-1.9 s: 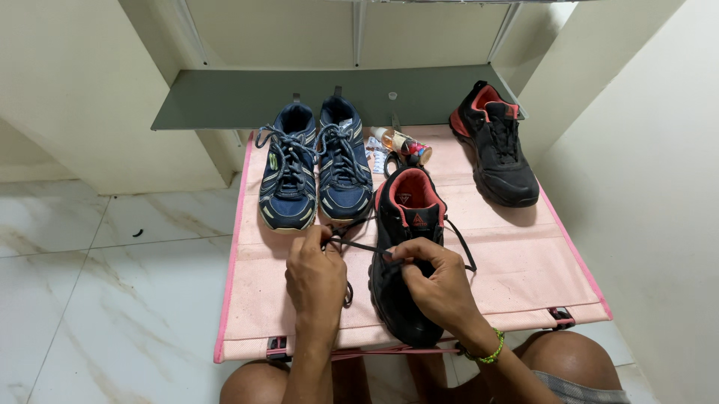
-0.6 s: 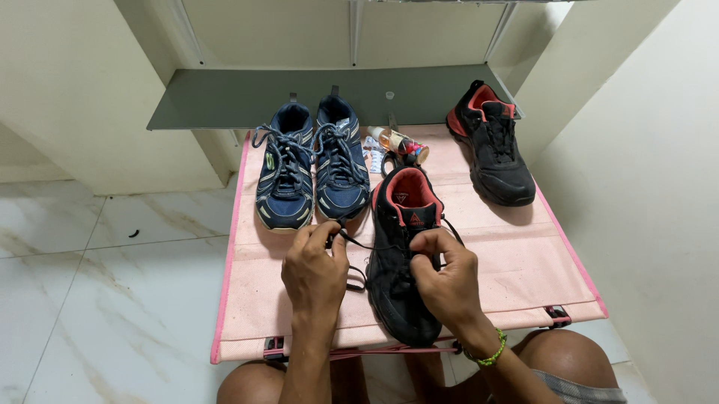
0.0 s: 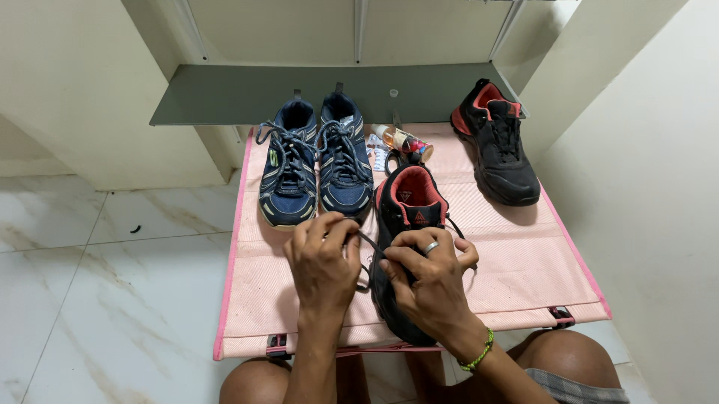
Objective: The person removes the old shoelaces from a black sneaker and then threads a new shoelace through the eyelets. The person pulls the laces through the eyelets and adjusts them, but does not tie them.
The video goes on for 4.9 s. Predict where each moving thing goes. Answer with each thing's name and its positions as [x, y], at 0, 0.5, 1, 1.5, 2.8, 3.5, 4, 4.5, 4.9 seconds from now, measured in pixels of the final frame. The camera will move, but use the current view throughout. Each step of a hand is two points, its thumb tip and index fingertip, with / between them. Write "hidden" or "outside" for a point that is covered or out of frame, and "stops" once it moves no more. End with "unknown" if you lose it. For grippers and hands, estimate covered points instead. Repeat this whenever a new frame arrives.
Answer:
black sneaker with red lining: [410, 230] [407, 250] [412, 248] [412, 252] [410, 249] [408, 221] stops
black shoelace: [376, 247] [403, 242] [420, 265] [412, 271] [413, 260] [414, 237] stops
left hand: [354, 238]/[354, 225] [412, 274]/[391, 263] [410, 248]/[392, 282] [353, 218]/[360, 246] [387, 250]/[383, 244] [400, 241]/[385, 225] [386, 225]/[358, 238] [380, 222]/[380, 234] [388, 224]/[384, 214]
right hand: [386, 260]/[385, 260] [415, 238]/[401, 223] [440, 263]/[448, 289] [448, 246]/[454, 247] [440, 249]/[442, 256] [438, 225]/[436, 235] [439, 223]/[439, 232] [437, 222]/[434, 229] [440, 223]/[442, 231]

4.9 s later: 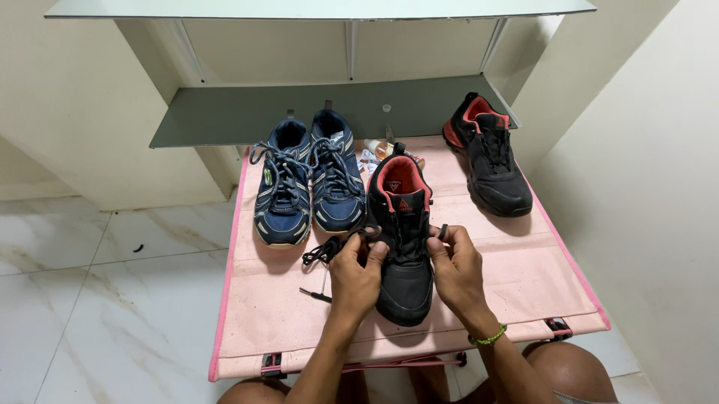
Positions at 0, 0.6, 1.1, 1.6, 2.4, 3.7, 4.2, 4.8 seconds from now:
left hand: [380, 240]/[377, 229] [348, 226]/[360, 232] [366, 235]/[364, 228] [355, 234]/[361, 228] [348, 228]/[361, 228] [357, 245]/[363, 240] [400, 255]/[375, 233] [380, 241]/[374, 238]
right hand: [433, 236]/[435, 244] [447, 232]/[445, 236] [419, 258]/[429, 230] [438, 239]/[443, 242] [432, 245]/[428, 252] [413, 267]/[427, 233] [412, 267]/[428, 233] [421, 259]/[440, 230]

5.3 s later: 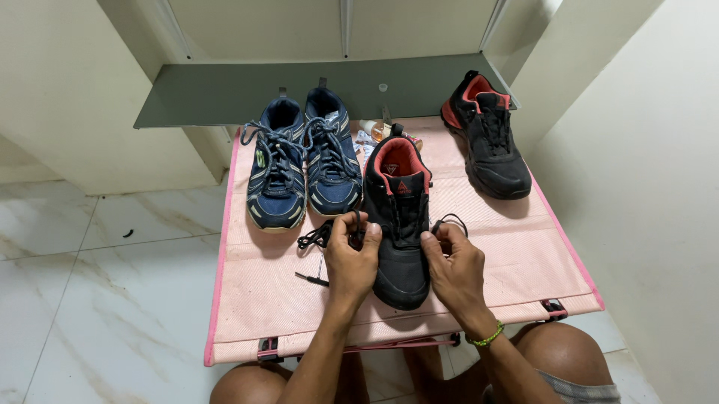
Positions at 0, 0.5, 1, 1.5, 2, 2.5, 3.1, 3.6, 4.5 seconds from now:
left hand: [372, 226]/[365, 218] [359, 219]/[360, 216] [357, 220]/[356, 215] [364, 226]/[359, 221] [371, 226]/[361, 223] [361, 225]/[361, 223] [357, 226]/[368, 219] [359, 215]/[361, 217] [370, 232]/[348, 215]
right hand: [429, 231]/[429, 239] [450, 222]/[444, 228] [430, 228]/[429, 242] [443, 220]/[437, 231] [421, 228]/[424, 242] [433, 225]/[429, 238] [432, 227]/[428, 239] [417, 235]/[424, 240] [416, 242]/[428, 245]

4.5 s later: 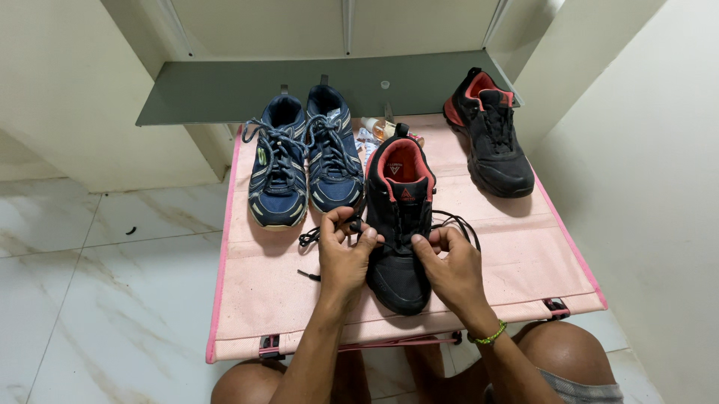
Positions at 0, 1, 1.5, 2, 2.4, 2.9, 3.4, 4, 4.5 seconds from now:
black shoelace: [401, 241] [401, 239] [403, 239] [403, 239] [398, 240] [399, 232] [379, 237] [407, 243] [402, 242]
left hand: [370, 229]/[348, 212] [353, 222]/[351, 213] [377, 225]/[356, 209] [378, 231]/[356, 206] [335, 214]/[326, 200] [394, 229]/[392, 213] [331, 202]/[316, 191] [398, 252]/[366, 276] [397, 255]/[363, 222]
right hand: [417, 239]/[428, 243] [424, 233]/[427, 238] [450, 230]/[447, 229] [438, 225]/[437, 231] [422, 237]/[436, 221] [392, 249]/[402, 225] [389, 251]/[392, 232] [409, 255]/[425, 282] [407, 255]/[429, 241]

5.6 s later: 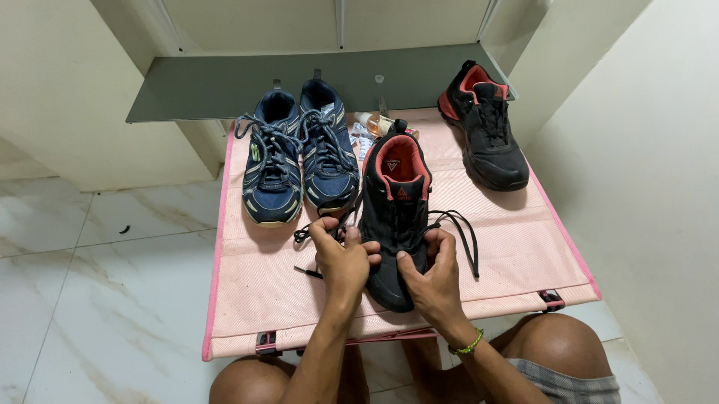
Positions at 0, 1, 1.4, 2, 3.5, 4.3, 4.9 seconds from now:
black shoelace: [395, 239] [395, 242] [391, 243] [402, 236] [398, 235] [398, 221] [398, 229]
left hand: [351, 232]/[338, 223] [364, 230]/[347, 216] [341, 226]/[324, 218] [397, 229]/[376, 242] [372, 212]/[369, 221] [368, 211]/[343, 231] [383, 240]/[346, 197]
right hand: [404, 253]/[428, 234] [404, 254]/[428, 236] [402, 258]/[423, 239] [405, 254]/[427, 233] [437, 242]/[425, 235] [443, 231]/[439, 228] [397, 256]/[428, 241]

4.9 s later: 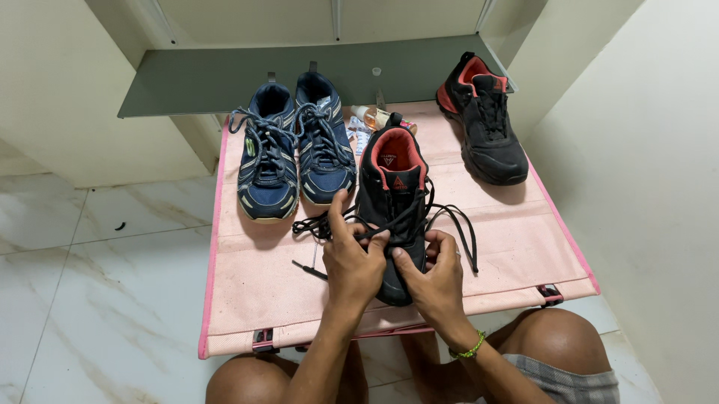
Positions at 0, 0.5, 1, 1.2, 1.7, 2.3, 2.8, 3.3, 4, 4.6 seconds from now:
black shoelace: [397, 224] [394, 227] [397, 222] [395, 223] [396, 221] [397, 228] [397, 226] [397, 225] [404, 230] [411, 228]
left hand: [382, 236]/[344, 193] [345, 240]/[339, 227] [386, 235]/[360, 197] [363, 231]/[352, 218] [386, 232]/[351, 205] [349, 228]/[341, 225] [354, 231]/[340, 219] [353, 223]/[340, 218] [399, 233]/[400, 225] [411, 244]/[411, 219]
right hand: [396, 252]/[427, 237] [396, 257]/[422, 242] [394, 255]/[421, 238] [397, 255]/[424, 240] [396, 250]/[428, 233] [401, 250]/[424, 240] [404, 238]/[423, 240] [437, 217]/[459, 229] [415, 234]/[411, 229] [422, 227]/[418, 222]

